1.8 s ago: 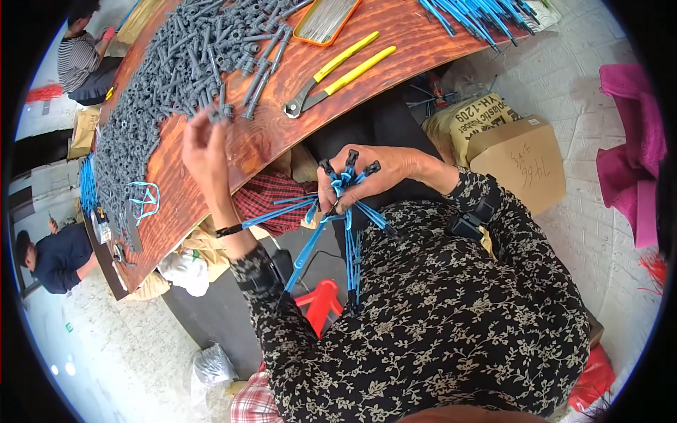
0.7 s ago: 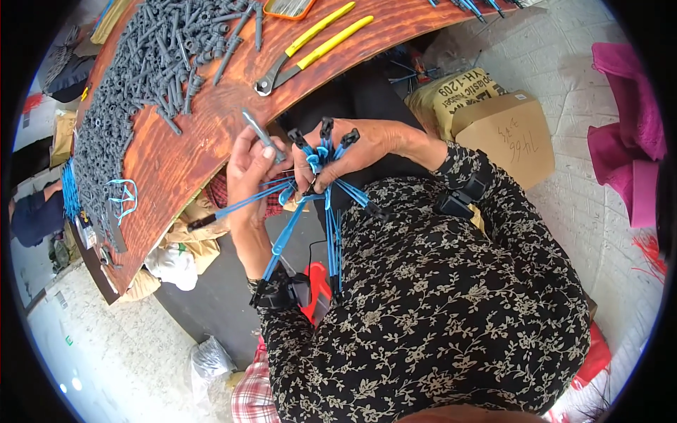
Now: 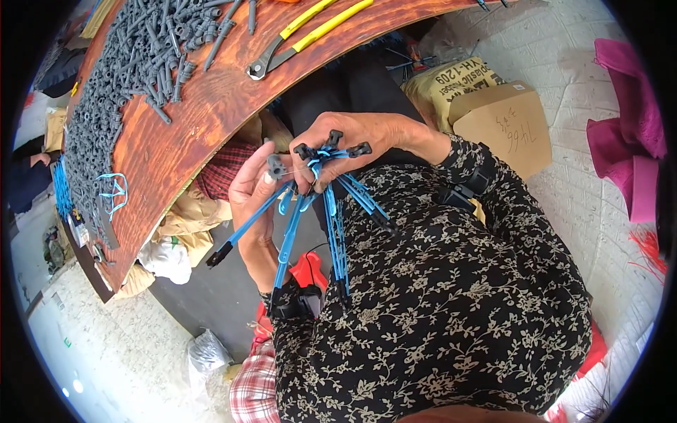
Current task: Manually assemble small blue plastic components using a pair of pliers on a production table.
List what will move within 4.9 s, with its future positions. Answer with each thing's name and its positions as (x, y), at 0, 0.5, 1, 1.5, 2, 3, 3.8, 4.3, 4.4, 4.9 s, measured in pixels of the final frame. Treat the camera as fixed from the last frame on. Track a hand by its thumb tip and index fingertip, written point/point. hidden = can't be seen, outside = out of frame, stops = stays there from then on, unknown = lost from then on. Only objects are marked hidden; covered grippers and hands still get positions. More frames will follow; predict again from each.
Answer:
bundle of blue umbrella ribs with black tips: (312, 183) (313, 188) (313, 190) (310, 188) (308, 189) (308, 181) (308, 175) (311, 171) (309, 168) (303, 169)
grey plastic umbrella runner tube: (275, 165) (291, 192) (292, 192) (286, 185) (293, 187) (297, 183) (300, 176) (301, 174) (298, 170) (293, 170)
left hand: (274, 170)/(269, 145) (287, 193)/(280, 173) (294, 193)/(292, 178) (294, 188)/(287, 176) (297, 188)/(287, 179) (291, 189)/(291, 170) (297, 181)/(292, 167) (286, 206)/(295, 174) (295, 211)/(296, 169) (309, 202)/(290, 163)
right hand: (321, 190)/(311, 179) (320, 199)/(310, 183) (323, 204)/(313, 186) (318, 199)/(309, 181) (317, 198)/(311, 179) (315, 191)/(311, 169) (314, 185)/(300, 160) (314, 177)/(310, 161) (311, 174)/(307, 159) (311, 179)/(300, 159)

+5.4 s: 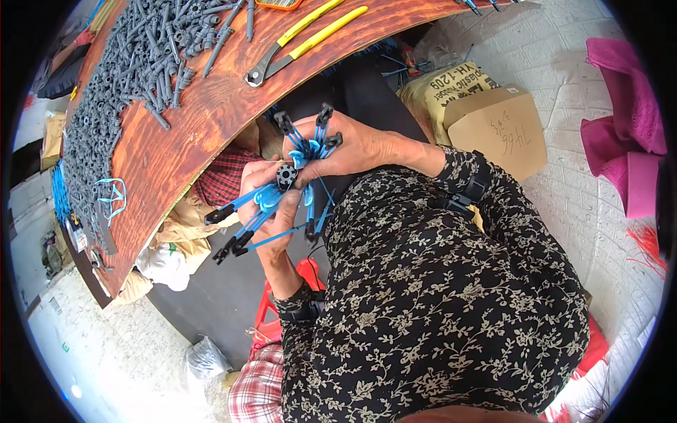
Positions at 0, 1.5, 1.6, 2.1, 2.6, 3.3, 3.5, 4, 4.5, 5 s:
bundle of blue umbrella ribs with black tips: (295, 173) (294, 184) (293, 184) (295, 190) (294, 187) (293, 184) (289, 182) (292, 179) (291, 177) (301, 185)
grey plastic umbrella runner tube: (286, 174) (284, 183) (283, 183) (287, 189) (286, 187) (283, 185) (279, 183) (281, 182) (282, 178) (294, 185)
right hand: (303, 182)/(294, 161) (305, 186)/(294, 162) (304, 187)/(293, 160) (300, 186)/(295, 162) (301, 185)/(295, 170) (292, 172)/(287, 131) (305, 173)/(306, 128) (307, 155)/(326, 124) (308, 176)/(291, 163) (317, 185)/(299, 164)

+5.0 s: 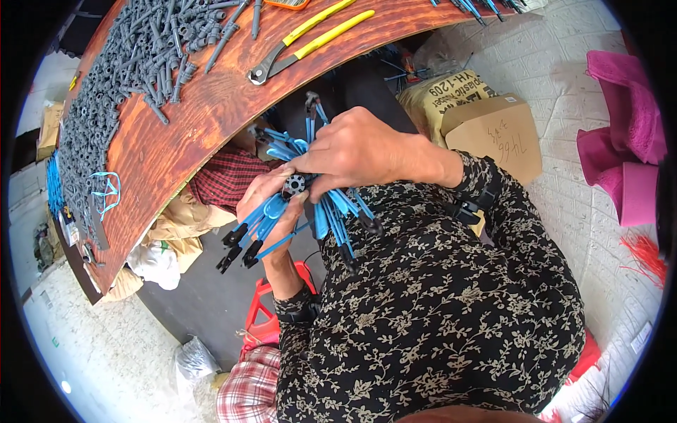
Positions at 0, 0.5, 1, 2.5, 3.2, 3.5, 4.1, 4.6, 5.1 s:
left hand: (305, 195)/(287, 169) (306, 195)/(288, 171) (311, 209)/(273, 156) (298, 209)/(285, 179) (290, 197)/(246, 181) (289, 200)/(277, 196) (294, 194)/(280, 189) (303, 199)/(279, 185) (292, 190)/(268, 184)

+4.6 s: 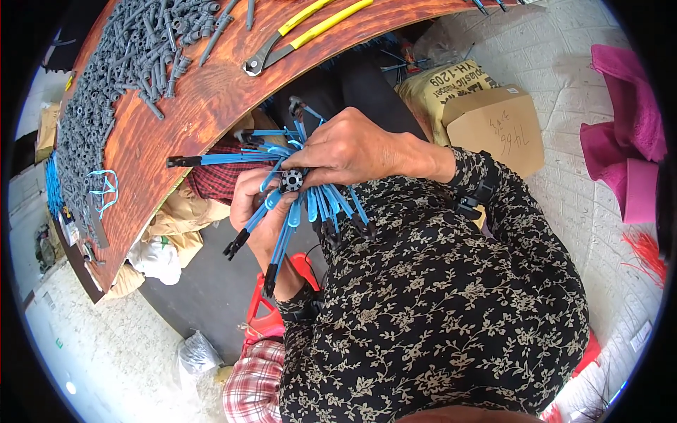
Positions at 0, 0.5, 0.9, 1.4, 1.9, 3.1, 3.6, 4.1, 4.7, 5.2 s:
bundle of blue umbrella ribs with black tips: (293, 182) (286, 175) (289, 182) (290, 185) (287, 178) (253, 145) (240, 144) (242, 152) (283, 181) (302, 180)
grey plastic umbrella runner tube: (291, 181) (285, 172) (287, 180) (289, 184) (286, 175) (256, 143) (244, 144) (245, 154) (284, 182) (295, 183)
left hand: (300, 193)/(276, 179) (289, 184)/(264, 178) (281, 195)/(269, 188) (287, 194)/(273, 187) (283, 184)/(271, 176) (309, 171)/(261, 139) (267, 148)/(237, 138) (263, 151)/(239, 140) (293, 179)/(278, 163) (311, 186)/(297, 167)
right hand: (311, 185)/(292, 164) (303, 181)/(287, 158) (306, 188)/(288, 165) (308, 192)/(289, 170) (304, 184)/(290, 161) (273, 162)/(287, 142) (265, 150)/(274, 140) (289, 162)/(276, 151) (372, 179)/(351, 173) (330, 150)/(318, 144)

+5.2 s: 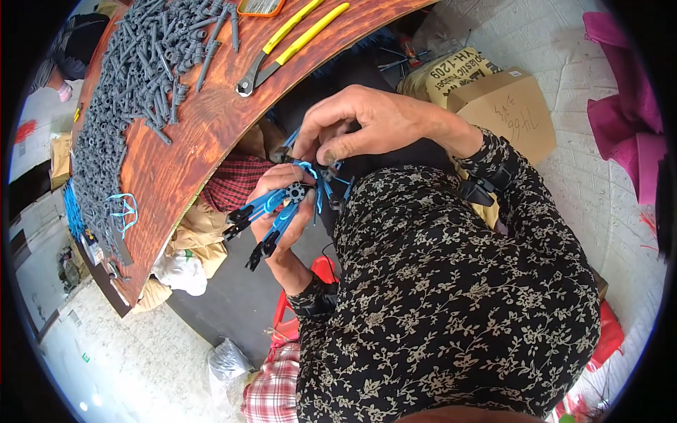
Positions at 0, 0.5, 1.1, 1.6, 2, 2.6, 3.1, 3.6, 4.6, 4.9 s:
bundle of blue umbrella ribs with black tips: (300, 190) (297, 186) (300, 186) (305, 189) (303, 196) (287, 182) (284, 181) (284, 187) (272, 187) (296, 197)
grey plastic umbrella runner tube: (296, 192) (293, 189) (298, 188) (303, 190) (302, 198) (284, 182) (280, 182) (281, 190) (269, 193) (295, 201)
left hand: (313, 194)/(296, 177) (313, 191)/(295, 176) (317, 194)/(298, 177) (318, 193)/(298, 176) (317, 197)/(292, 176) (303, 186)/(247, 181) (299, 190)/(268, 181) (305, 185)/(287, 171) (288, 186)/(280, 181) (313, 193)/(305, 187)
right hand: (321, 160)/(310, 155) (321, 164)/(311, 160) (319, 177)/(289, 165) (318, 177)/(308, 168) (315, 184)/(312, 184) (300, 173)/(302, 173) (297, 173)/(300, 172) (301, 176)/(300, 177) (301, 114)/(299, 114) (306, 46)/(290, 29)

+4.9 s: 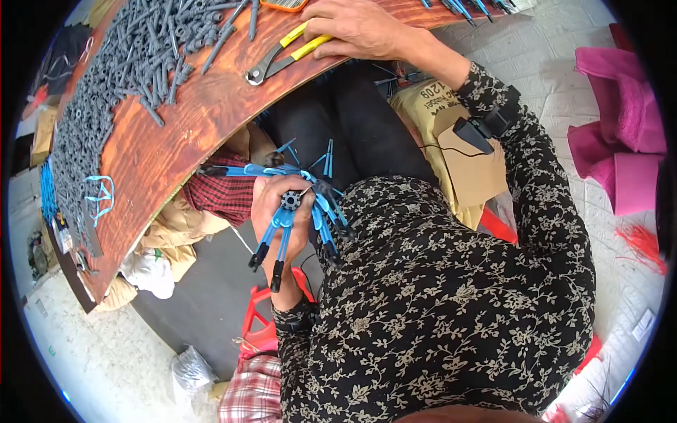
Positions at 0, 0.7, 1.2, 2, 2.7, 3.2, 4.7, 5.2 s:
bundle of blue umbrella ribs with black tips: (293, 196) (286, 190) (288, 192) (298, 185) (294, 184) (292, 190) (304, 190) (287, 174)
grey plastic umbrella runner tube: (291, 200) (282, 197) (284, 198) (295, 190) (291, 189) (289, 192) (298, 192) (280, 176)
yellow-handled pliers: (295, 47) (359, 144) (360, 159) (357, 136) (353, 133) (354, 139) (373, 170) (361, 159)
left hand: (310, 194)/(303, 186) (301, 188)/(293, 173) (304, 191)/(298, 172) (310, 190)/(306, 163) (307, 188)/(303, 160) (301, 186)/(289, 160) (272, 217)/(286, 170) (311, 182)/(289, 159)
right hand: (324, 47)/(313, 27) (387, 162)/(392, 156) (393, 171)/(388, 166) (395, 121)/(364, 113) (389, 117)/(366, 109) (384, 135)/(377, 126) (412, 190)/(421, 169) (399, 182)/(413, 166)

